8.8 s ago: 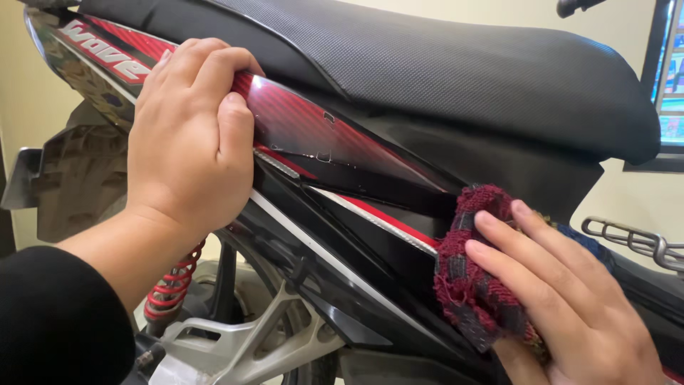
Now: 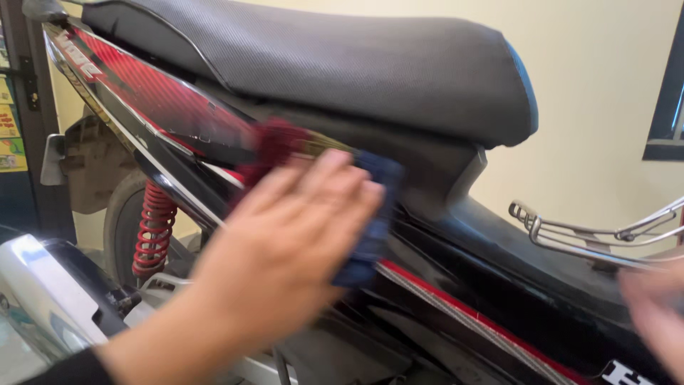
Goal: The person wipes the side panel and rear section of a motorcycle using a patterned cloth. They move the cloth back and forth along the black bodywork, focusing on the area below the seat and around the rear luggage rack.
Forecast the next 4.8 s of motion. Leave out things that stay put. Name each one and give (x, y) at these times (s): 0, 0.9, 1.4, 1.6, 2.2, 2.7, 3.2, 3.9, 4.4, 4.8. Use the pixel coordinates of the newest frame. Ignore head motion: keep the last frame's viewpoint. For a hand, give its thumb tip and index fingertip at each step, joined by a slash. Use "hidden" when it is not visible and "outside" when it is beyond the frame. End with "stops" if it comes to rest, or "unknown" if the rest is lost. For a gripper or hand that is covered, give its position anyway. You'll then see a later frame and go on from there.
red, olive and blue patterned cloth: (323, 198) (425, 196) (412, 203) (476, 222) (456, 212) (457, 212) (418, 200) (472, 220) (453, 221) (348, 217)
left hand: (357, 282)/(380, 195) (451, 273)/(467, 206) (453, 283)/(452, 226) (529, 299)/(490, 246) (493, 284)/(481, 222) (501, 284)/(491, 228) (458, 290)/(473, 227) (529, 291)/(498, 235) (495, 289)/(487, 239) (350, 281)/(412, 225)
right hand: (617, 268)/(602, 242) (531, 275)/(534, 246) (542, 271)/(548, 240) (536, 276)/(547, 237) (515, 251)/(541, 270) (539, 252)/(549, 272) (538, 254)/(552, 276) (547, 264)/(541, 261) (546, 263)/(547, 270) (542, 259)/(547, 278)

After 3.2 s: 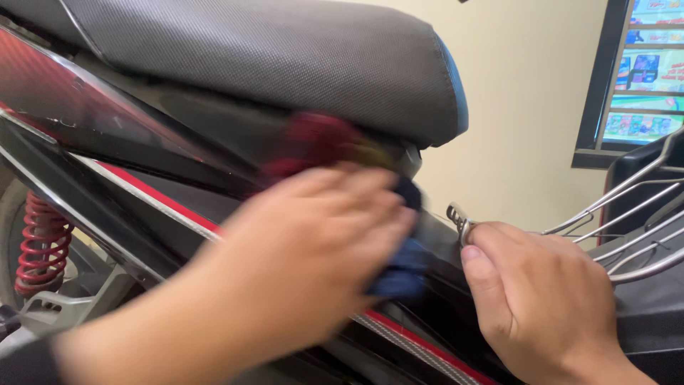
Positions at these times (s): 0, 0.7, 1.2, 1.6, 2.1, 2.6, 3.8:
red, olive and blue patterned cloth: (344, 198) (403, 219) (382, 221) (256, 216) (238, 212) (289, 203) (270, 215)
left hand: (385, 297)/(401, 226) (457, 295)/(429, 236) (422, 295)/(417, 240) (260, 291)/(330, 224) (238, 287)/(311, 222) (273, 293)/(346, 217) (305, 305)/(353, 211)
right hand: (471, 255)/(485, 277) (478, 265)/(475, 262) (478, 265)/(481, 272) (475, 260)/(480, 279) (483, 271)/(481, 279) (487, 277)/(478, 269) (486, 275)/(475, 272)

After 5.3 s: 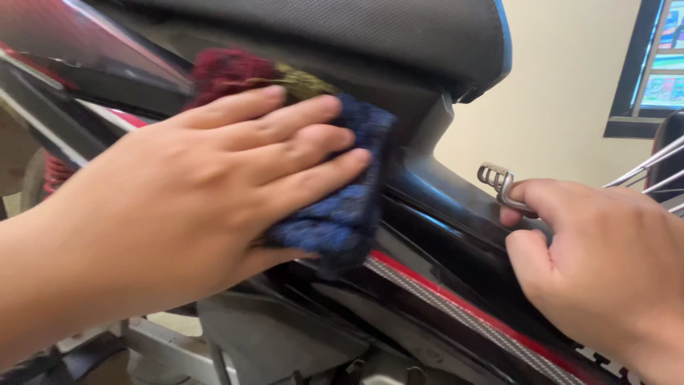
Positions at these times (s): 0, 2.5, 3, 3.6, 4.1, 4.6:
red, olive and blue patterned cloth: (294, 158) (283, 162) (370, 171) (359, 196) (273, 163) (280, 171)
left hand: (313, 258)/(362, 159) (322, 269)/(360, 160) (446, 246)/(437, 158) (403, 289)/(439, 189) (328, 263)/(360, 154) (302, 271)/(355, 166)

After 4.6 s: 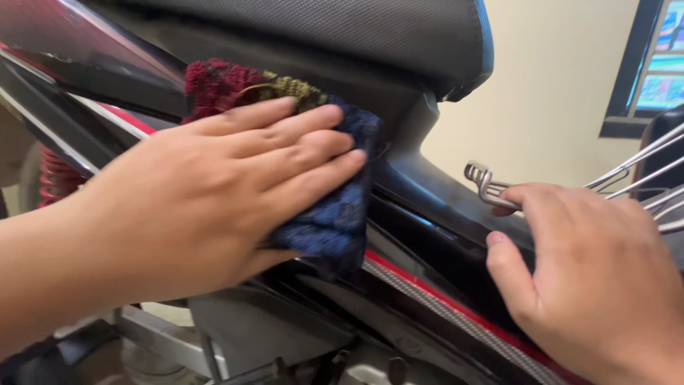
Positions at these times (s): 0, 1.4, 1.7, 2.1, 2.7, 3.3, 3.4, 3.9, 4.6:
red, olive and blue patterned cloth: (283, 163) (402, 172) (392, 165) (271, 180) (232, 153) (209, 129) (301, 229) (301, 223) (420, 156)
left hand: (303, 259)/(355, 159) (461, 271)/(442, 194) (470, 251)/(448, 160) (301, 280)/(349, 169) (313, 221)/(316, 129) (293, 150)/(211, 75) (402, 273)/(312, 179) (363, 307)/(370, 191) (478, 230)/(441, 192)
right hand: (495, 240)/(507, 202) (514, 247)/(517, 201) (510, 251)/(513, 201) (517, 248)/(519, 202) (522, 250)/(518, 206) (526, 251)/(522, 200) (527, 248)/(524, 199) (526, 252)/(519, 199) (524, 251)/(516, 198)

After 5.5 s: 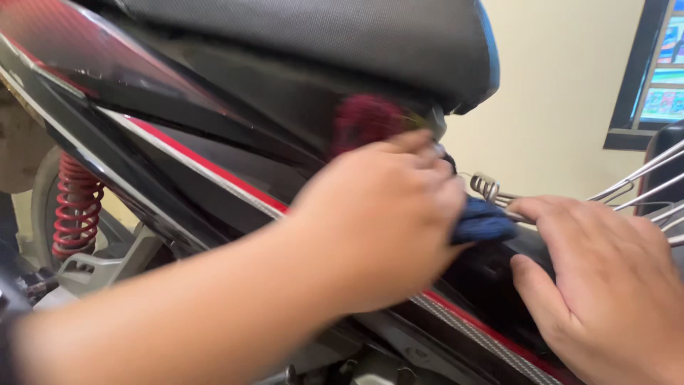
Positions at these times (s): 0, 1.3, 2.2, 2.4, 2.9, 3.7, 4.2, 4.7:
red, olive and blue patterned cloth: (415, 173) (419, 172) (312, 175) (442, 171) (418, 145) (364, 170) (364, 210) (393, 221)
left hand: (471, 249)/(445, 205) (463, 260)/(439, 209) (333, 264)/(396, 174) (508, 234)/(475, 209) (483, 215)/(477, 147) (401, 263)/(441, 184) (414, 283)/(437, 181) (508, 312)/(469, 240)
right hand: (521, 262)/(514, 209) (524, 257)/(514, 210) (533, 255)/(526, 210) (538, 258)/(535, 205) (535, 258)/(531, 214) (536, 260)/(535, 213) (538, 261)/(534, 211) (545, 263)/(538, 211)

